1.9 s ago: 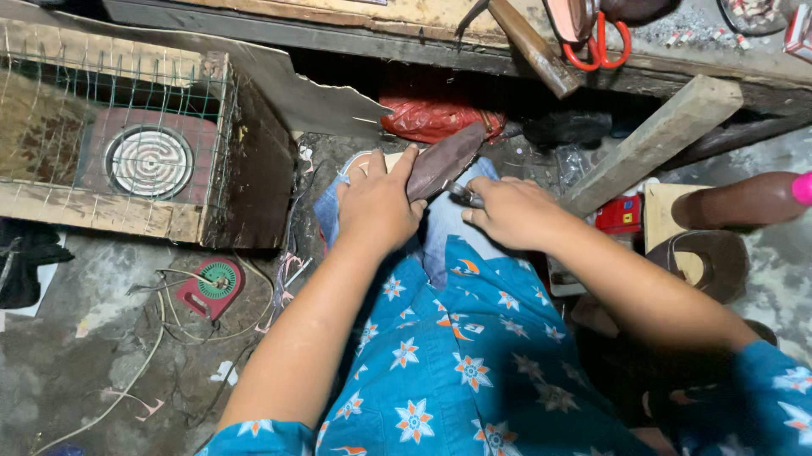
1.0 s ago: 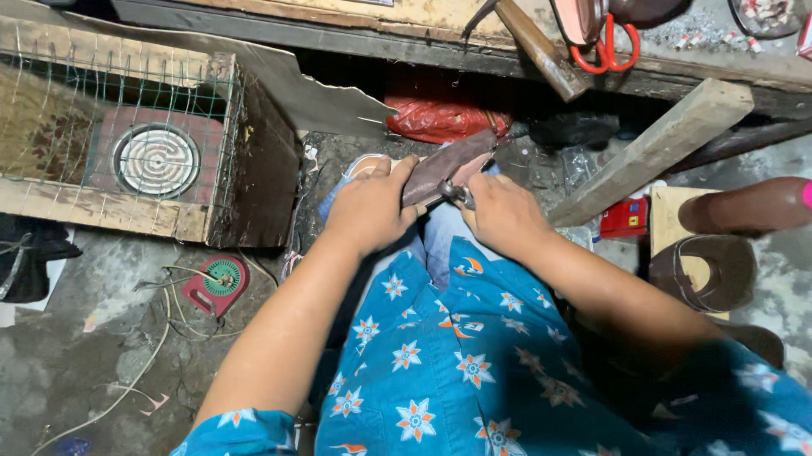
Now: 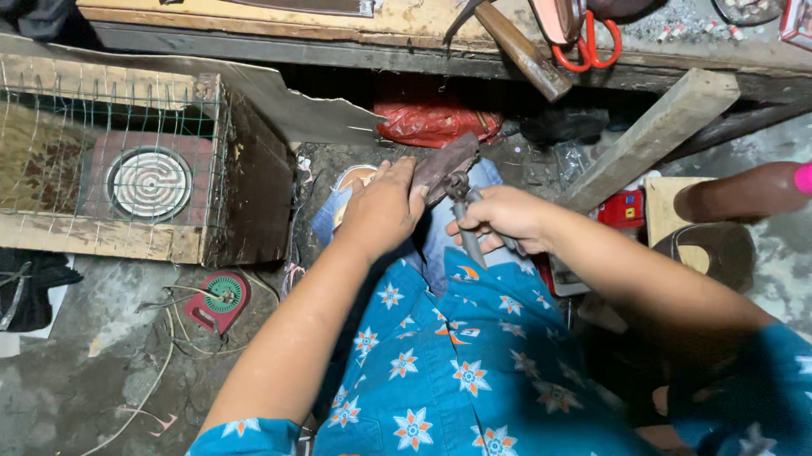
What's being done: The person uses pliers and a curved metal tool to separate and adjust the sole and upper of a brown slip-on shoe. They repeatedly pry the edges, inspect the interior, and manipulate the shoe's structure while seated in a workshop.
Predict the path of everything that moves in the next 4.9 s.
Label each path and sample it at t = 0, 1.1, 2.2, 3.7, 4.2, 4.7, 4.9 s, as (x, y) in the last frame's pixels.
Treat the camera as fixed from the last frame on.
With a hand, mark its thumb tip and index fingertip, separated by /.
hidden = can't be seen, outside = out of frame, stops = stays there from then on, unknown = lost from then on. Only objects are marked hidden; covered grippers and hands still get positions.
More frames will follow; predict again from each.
brown slip-on shoe on a wooden last: (434, 172) (437, 167) (438, 176) (436, 169) (437, 178) (434, 176) (423, 192)
metal pincer pliers: (472, 218) (453, 197) (462, 227) (450, 192) (484, 224) (480, 253) (490, 283)
left hand: (424, 190)/(410, 156) (426, 182)/(417, 152) (429, 195)/(420, 158) (428, 177)/(417, 156) (437, 195)/(424, 160) (433, 190)/(419, 161) (433, 168)/(420, 171)
right hand: (467, 220)/(454, 219) (452, 226)/(447, 218) (459, 222)/(438, 218) (461, 216)/(462, 193) (463, 219)/(457, 216) (495, 277)/(478, 242) (490, 311)/(484, 274)

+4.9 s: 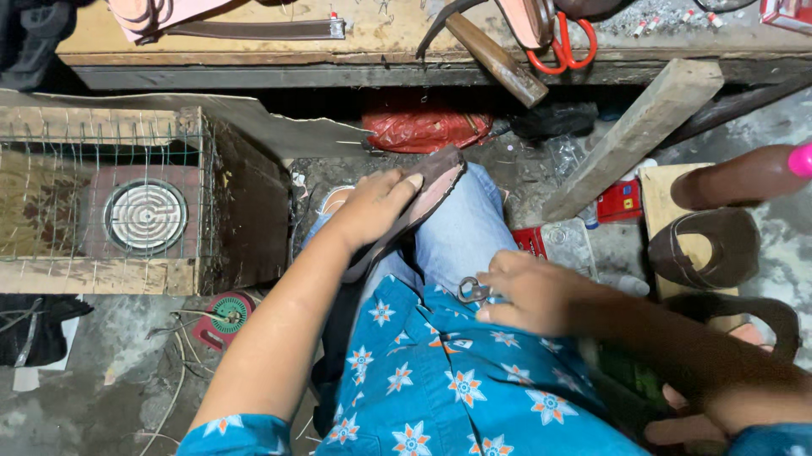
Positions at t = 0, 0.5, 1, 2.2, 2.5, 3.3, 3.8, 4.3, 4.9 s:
brown slip-on shoe on a wooden last: (414, 203) (420, 186) (406, 202) (397, 206) (396, 209) (396, 201) (405, 208) (396, 213) (399, 212)
wooden-handled hammer with curved metal head: (488, 52) (482, 45) (480, 167) (444, 205) (455, 192) (417, 203) (496, 177) (513, 192) (470, 219)
left hand: (421, 179)/(409, 181) (430, 211)/(395, 177) (407, 218)/(404, 192) (375, 228)/(378, 191) (377, 227)/(375, 190) (353, 230)/(352, 206) (362, 253)/(351, 218) (367, 263)/(355, 209) (368, 261)/(362, 204)
right hand: (488, 318)/(481, 280) (498, 83)/(504, 29) (492, 205)/(491, 187) (450, 231)/(468, 217) (452, 229)/(465, 215) (435, 232)/(448, 214) (495, 214)/(499, 211) (524, 222)/(527, 182) (490, 241)/(486, 213)

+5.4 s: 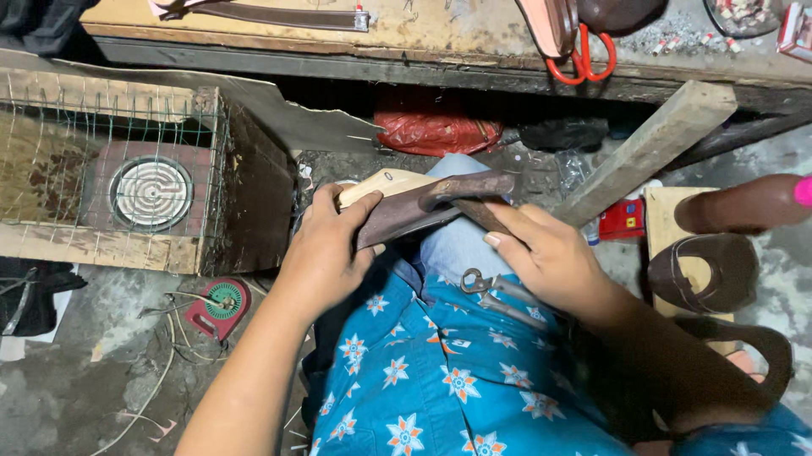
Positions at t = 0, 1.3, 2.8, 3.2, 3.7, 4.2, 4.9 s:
brown slip-on shoe on a wooden last: (406, 206) (381, 213) (386, 214) (400, 206) (399, 200) (395, 200) (346, 195)
wooden-handled hammer with curved metal head: (475, 208) (428, 205) (411, 190) (509, 161) (489, 66) (498, 56) (498, 56)
left hand: (375, 252)/(376, 195) (365, 251)/(360, 198) (364, 250)/(357, 199) (356, 249)/(353, 198) (352, 241)/(349, 193) (336, 238)/(320, 194) (283, 185)/(355, 164)
right hand: (495, 248)/(490, 213) (447, 238)/(435, 205) (452, 225)/(437, 184) (523, 195)/(529, 145) (505, 100)/(499, 61) (439, 199)/(428, 155) (411, 269)/(408, 229)

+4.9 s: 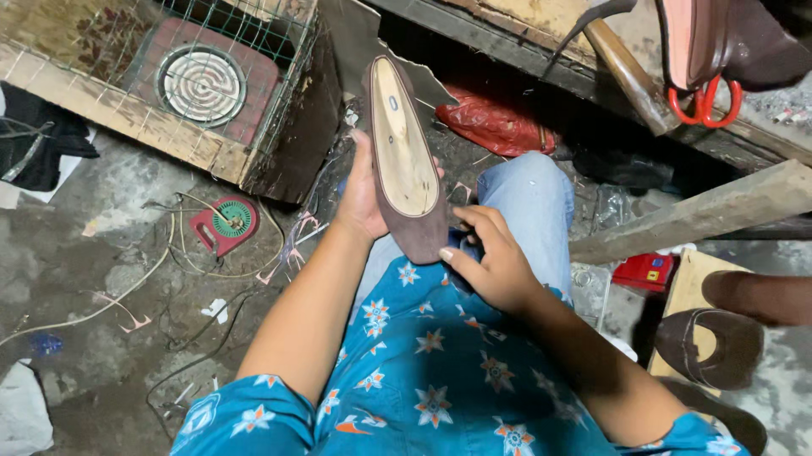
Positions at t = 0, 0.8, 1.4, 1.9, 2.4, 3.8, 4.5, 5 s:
brown slip-on shoe on a wooden last: (406, 158) (405, 170) (425, 149) (478, 137) (506, 142) (434, 154) (441, 168) (421, 164)
left hand: (349, 126)/(425, 130) (359, 126)/(428, 134) (400, 144)/(421, 129) (501, 169)/(489, 124) (555, 181)/(535, 135) (453, 173)/(424, 144) (430, 180)/(410, 142) (280, 111)/(358, 97)
right hand: (446, 254)/(454, 213) (446, 257)/(441, 223) (500, 203)/(487, 182) (543, 144)/(534, 119) (571, 113)/(541, 129) (456, 116)/(462, 120) (469, 102)/(469, 117) (500, 202)/(474, 188)

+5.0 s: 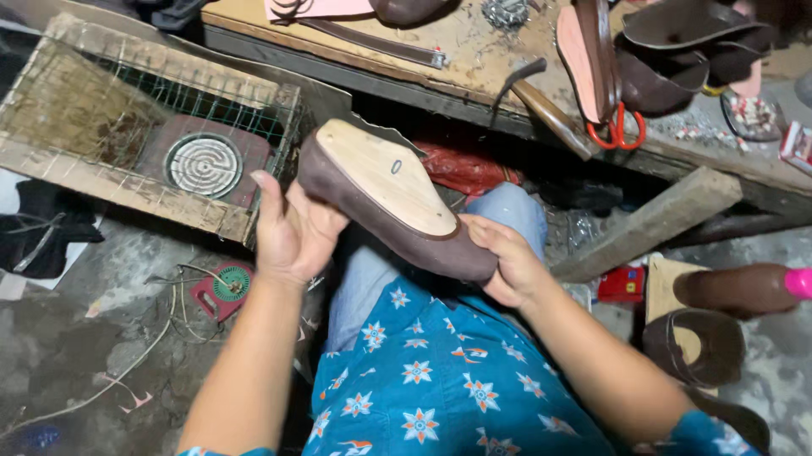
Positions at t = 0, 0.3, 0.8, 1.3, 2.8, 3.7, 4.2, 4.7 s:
brown slip-on shoe on a wooden last: (396, 203) (393, 173) (380, 160) (429, 235) (387, 224) (481, 249) (404, 209) (405, 214)
wooden-handled hammer with curved metal head: (546, 111) (546, 111) (546, 111) (546, 111) (546, 111) (546, 111) (546, 111) (526, 95)
left hand: (276, 172)/(338, 156) (336, 163)/(409, 155) (334, 156)/(391, 148) (393, 185)/(443, 206) (338, 187)/(391, 176) (460, 200)/(507, 223) (318, 171)/(358, 168) (325, 176)/(360, 185)
right hand: (467, 226)/(445, 219) (456, 245)/(443, 230) (538, 329)/(537, 312) (491, 225)/(488, 193) (477, 223)/(474, 205) (527, 202)/(489, 205) (400, 200)/(412, 185) (514, 129)/(536, 88)

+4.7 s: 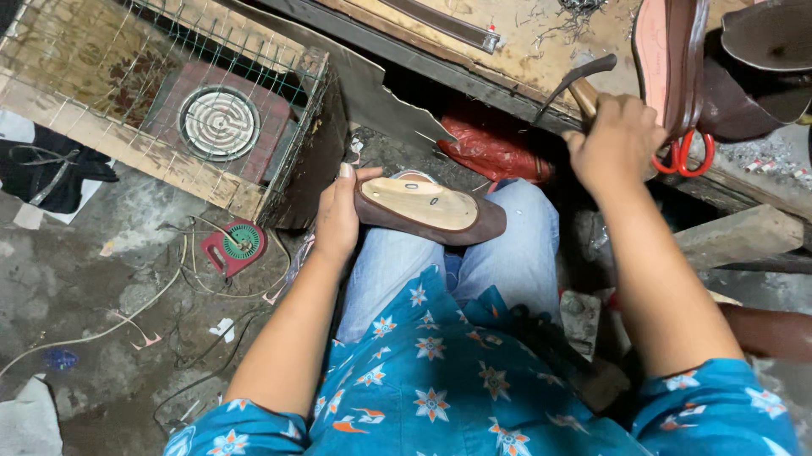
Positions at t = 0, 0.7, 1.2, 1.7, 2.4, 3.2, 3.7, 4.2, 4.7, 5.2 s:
brown slip-on shoe on a wooden last: (426, 210) (425, 212) (419, 213) (438, 200) (395, 219) (383, 242) (371, 182) (374, 175) (378, 171) (398, 183)
metal pincer pliers: (538, 333) (538, 333) (538, 333) (538, 333) hidden hidden (548, 301) (416, 249) (412, 241) (422, 245)
wooden-handled hammer with curved metal head: (584, 96) (532, 227) (476, 197) (587, 93) (598, 110) stops
left hand: (346, 160)/(383, 171) (367, 174)/(390, 177) (367, 170)/(386, 177) (377, 137)/(376, 166) (320, 115)/(368, 129) (344, 139)/(372, 162) (331, 95)/(352, 116) (363, 105)/(371, 123) (376, 115)/(382, 131) (395, 131)/(395, 148)
right hand: (561, 129)/(597, 87) (481, 229)/(474, 221) (470, 228)/(481, 209) (585, 117)/(609, 77) (441, 275)/(422, 242) (463, 269)/(473, 244) (542, 326)/(546, 304) (417, 259)/(381, 239) (413, 223)/(378, 232) (399, 230)/(402, 247)

